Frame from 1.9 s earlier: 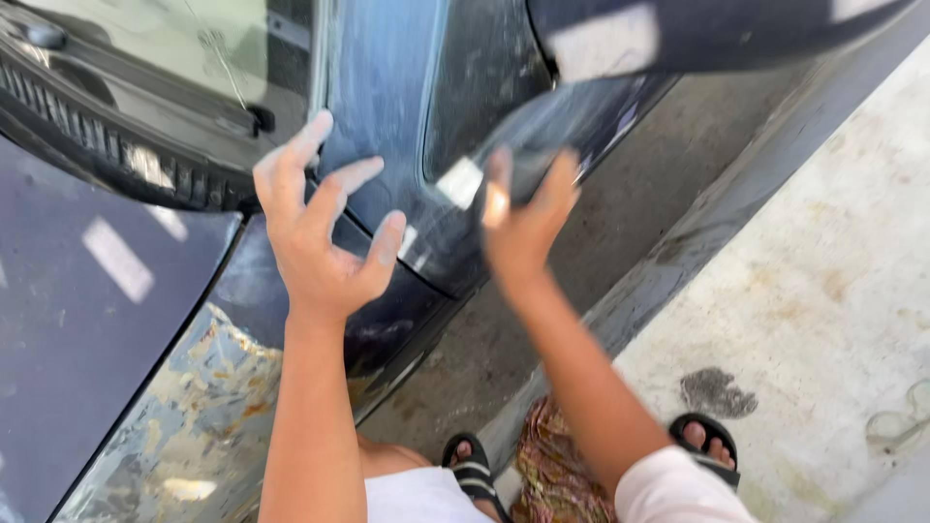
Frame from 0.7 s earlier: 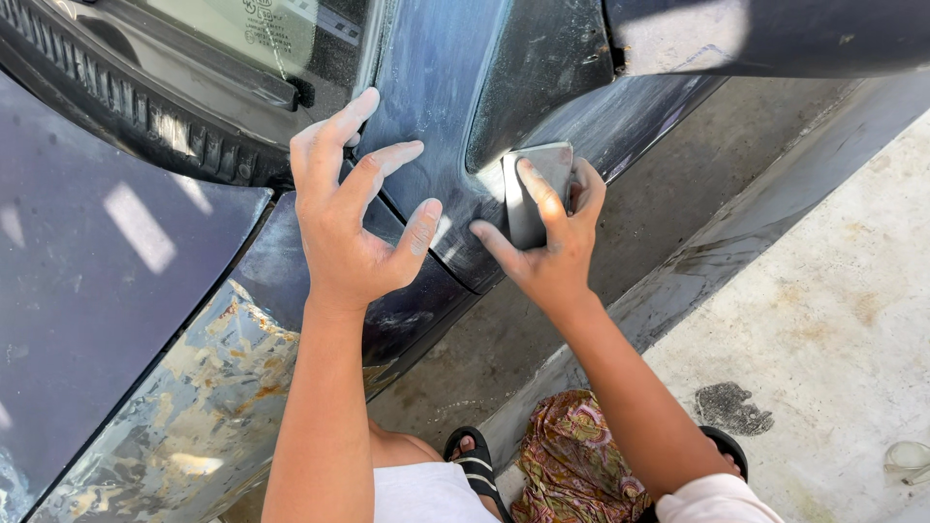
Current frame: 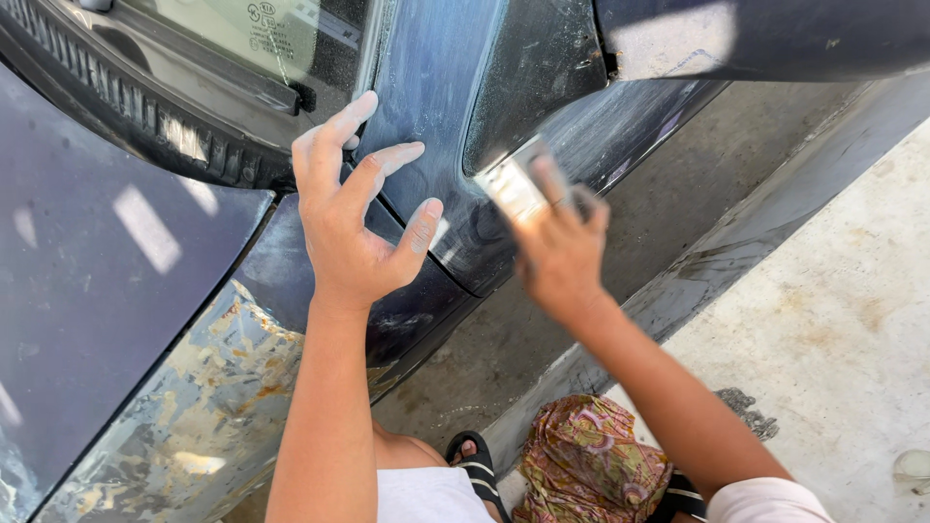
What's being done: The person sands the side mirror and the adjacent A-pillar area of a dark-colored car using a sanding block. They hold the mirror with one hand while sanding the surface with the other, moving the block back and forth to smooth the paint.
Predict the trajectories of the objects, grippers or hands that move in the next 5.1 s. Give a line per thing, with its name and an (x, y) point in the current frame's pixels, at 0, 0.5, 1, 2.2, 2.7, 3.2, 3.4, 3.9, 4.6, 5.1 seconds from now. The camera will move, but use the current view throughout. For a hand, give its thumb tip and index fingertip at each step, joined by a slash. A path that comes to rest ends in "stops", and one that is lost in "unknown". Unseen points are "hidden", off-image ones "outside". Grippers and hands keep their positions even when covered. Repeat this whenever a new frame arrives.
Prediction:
gray sanding block: (526, 189) (523, 187) (523, 187) (573, 153) (551, 173) (518, 195) (552, 163) (611, 125) (581, 151) (537, 177)
left hand: (436, 206)/(423, 161) (448, 204)/(432, 155) (444, 204)/(427, 154) (448, 202)/(430, 152) (450, 200)/(431, 151) (452, 201)/(433, 149) (450, 204)/(433, 152) (455, 202)/(436, 149) (451, 205)/(433, 152) (458, 199)/(436, 143)
right hand: (525, 233)/(496, 202) (515, 244)/(496, 198) (531, 236)/(510, 199) (580, 195)/(542, 152) (557, 215)/(519, 175) (521, 240)/(483, 206) (551, 219)/(518, 172) (617, 175)/(575, 120) (591, 175)/(540, 168) (546, 225)/(507, 203)

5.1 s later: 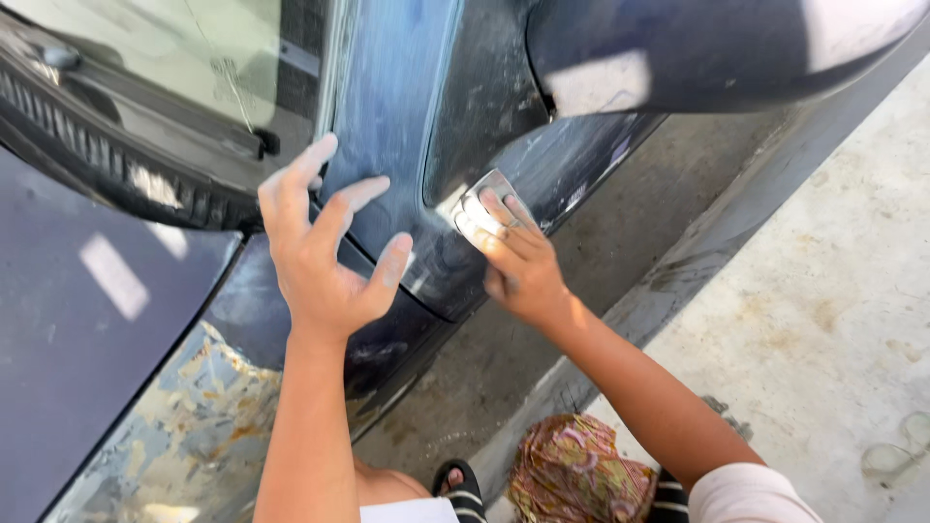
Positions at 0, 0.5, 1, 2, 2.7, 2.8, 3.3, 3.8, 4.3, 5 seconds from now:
gray sanding block: (491, 212) (556, 161) (528, 204) (585, 141) (482, 215) (522, 176) (464, 236) (498, 216) (503, 210) (401, 224)
left hand: (409, 241)/(389, 189) (410, 245)/(390, 199) (409, 244)/(391, 203) (392, 243)/(376, 200) (395, 243)/(380, 200) (394, 242)/(379, 201) (397, 242)/(380, 199) (397, 244)/(383, 202) (394, 248)/(384, 199) (353, 272)/(355, 173)
right hand: (503, 256)/(465, 237) (561, 206)/(528, 162) (539, 247)/(500, 224) (590, 173)/(549, 139) (492, 263)/(452, 232) (528, 211)/(494, 183) (468, 274)/(430, 254) (495, 247)/(484, 211) (504, 242)/(483, 211) (408, 286)/(373, 244)

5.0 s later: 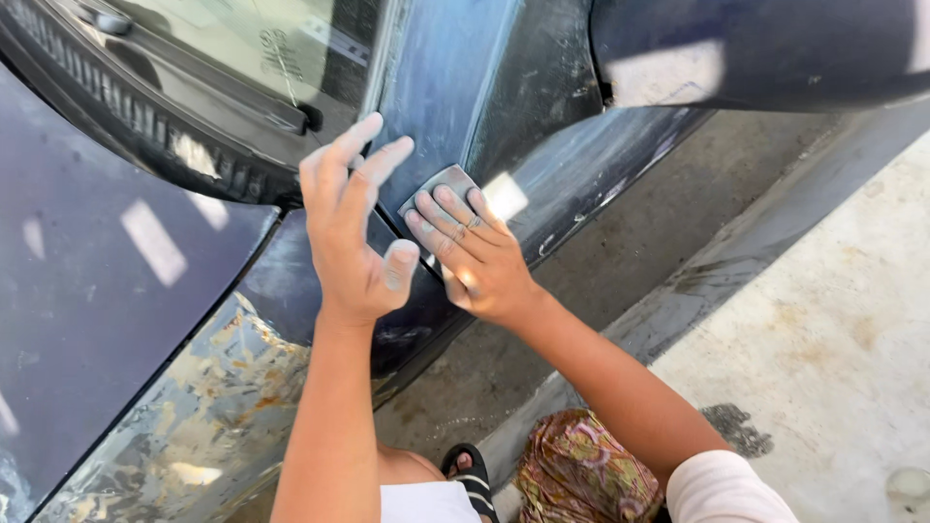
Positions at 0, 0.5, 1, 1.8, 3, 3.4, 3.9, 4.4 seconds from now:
gray sanding block: (443, 208) (492, 248) (584, 174) (499, 234) (422, 271) (485, 227) (514, 216) (510, 197)
left hand: (408, 252)/(410, 151) (386, 276)/(369, 147) (397, 270)/(366, 147) (403, 264)/(379, 151) (365, 277)/(355, 153) (352, 258)/(354, 147) (373, 272)/(367, 150) (383, 256)/(376, 135)
right hand: (446, 270)/(413, 226) (486, 291)/(456, 262) (579, 209)/(567, 162) (487, 268)/(467, 245) (404, 318)/(385, 296) (472, 264)/(462, 229) (499, 249)/(498, 214) (491, 237)/(483, 201)

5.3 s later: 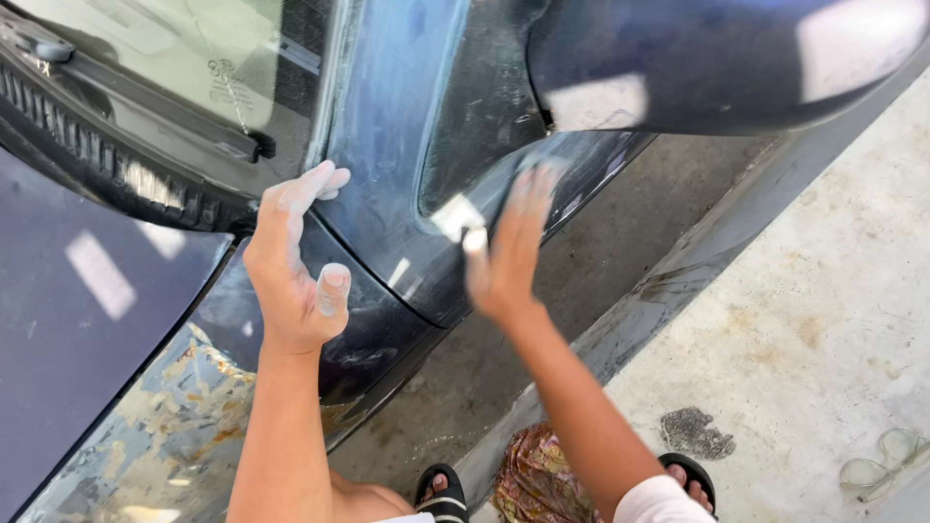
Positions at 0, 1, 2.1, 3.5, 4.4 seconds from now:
gray sanding block: (526, 203) (516, 207) (560, 187) (569, 174) (579, 166)
left hand: (345, 284)/(331, 177) (400, 250)/(358, 167) (425, 237)/(384, 187) (438, 239)/(396, 196) (431, 238)/(387, 184)
right hand: (478, 241)/(528, 178) (426, 272)/(500, 185) (511, 214)/(557, 165) (492, 236)/(530, 190) (491, 239)/(530, 188)

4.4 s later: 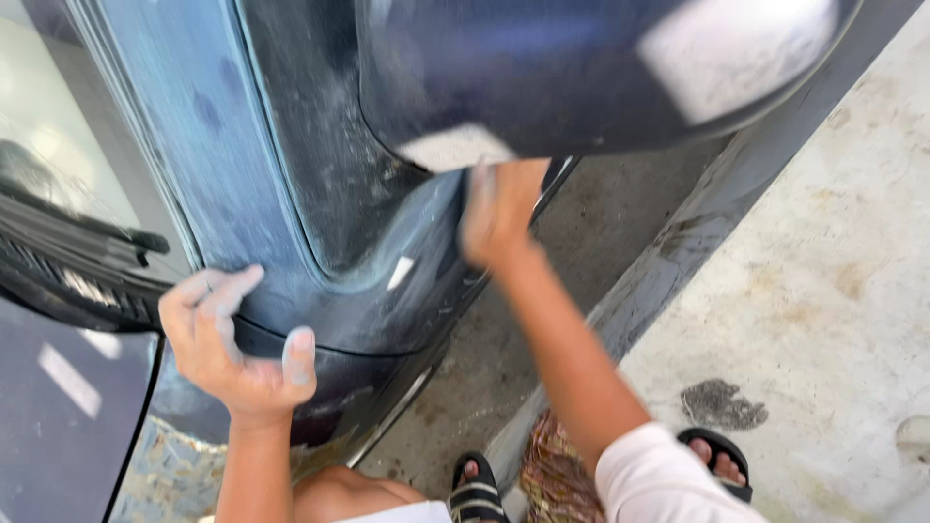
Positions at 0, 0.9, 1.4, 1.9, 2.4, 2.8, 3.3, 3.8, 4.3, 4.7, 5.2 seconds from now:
gray sanding block: (494, 186) (426, 283) (429, 266) (428, 268) (432, 294) (468, 231) (448, 243) (401, 287) (386, 318) (479, 194) (499, 180)
left hand: (300, 341)/(256, 280) (302, 343)/(260, 286) (317, 353)/(261, 285) (297, 337)/(255, 280) (301, 331)/(259, 290) (304, 328)/(257, 290) (301, 354)/(262, 295) (203, 410)/(222, 312) (202, 419)/(219, 315) (215, 407)/(225, 309) (234, 384)/(191, 281)
right hand: (408, 290)/(442, 223) (376, 347)/(413, 277) (382, 317)/(409, 260) (379, 318)/(412, 261) (376, 355)/(427, 288) (429, 274)/(484, 203) (399, 294)/(451, 222) (348, 336)/(426, 270) (338, 367)/(397, 305) (446, 203)/(495, 156) (467, 174)/(506, 118)

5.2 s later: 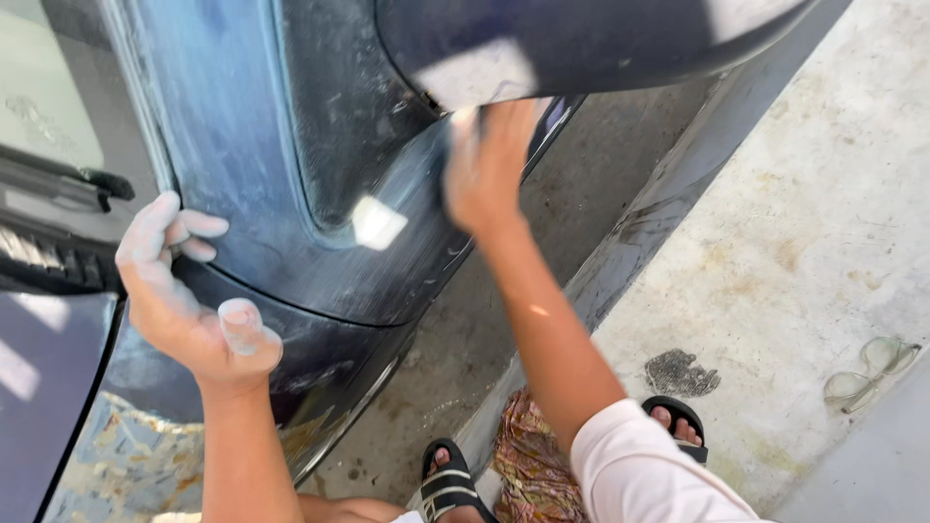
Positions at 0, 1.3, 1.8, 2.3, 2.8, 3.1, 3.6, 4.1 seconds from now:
gray sanding block: (494, 134) (437, 233) (392, 288) (366, 295) (383, 282) (405, 223) (425, 208) hidden
left hand: (232, 314)/(173, 209) (248, 312)/(194, 230) (274, 310)/(213, 218) (261, 329)/(216, 231) (263, 335)/(220, 237) (257, 331)/(214, 238) (255, 335)/(222, 237) (281, 240)/(216, 203)
right hand: (463, 125)/(501, 71) (386, 287)/(427, 225) (333, 355)/(381, 277) (309, 358)/(356, 277) (319, 345)/(362, 266) (369, 259)/(411, 197) (362, 238)/(437, 171) (513, 126)/(516, 77)

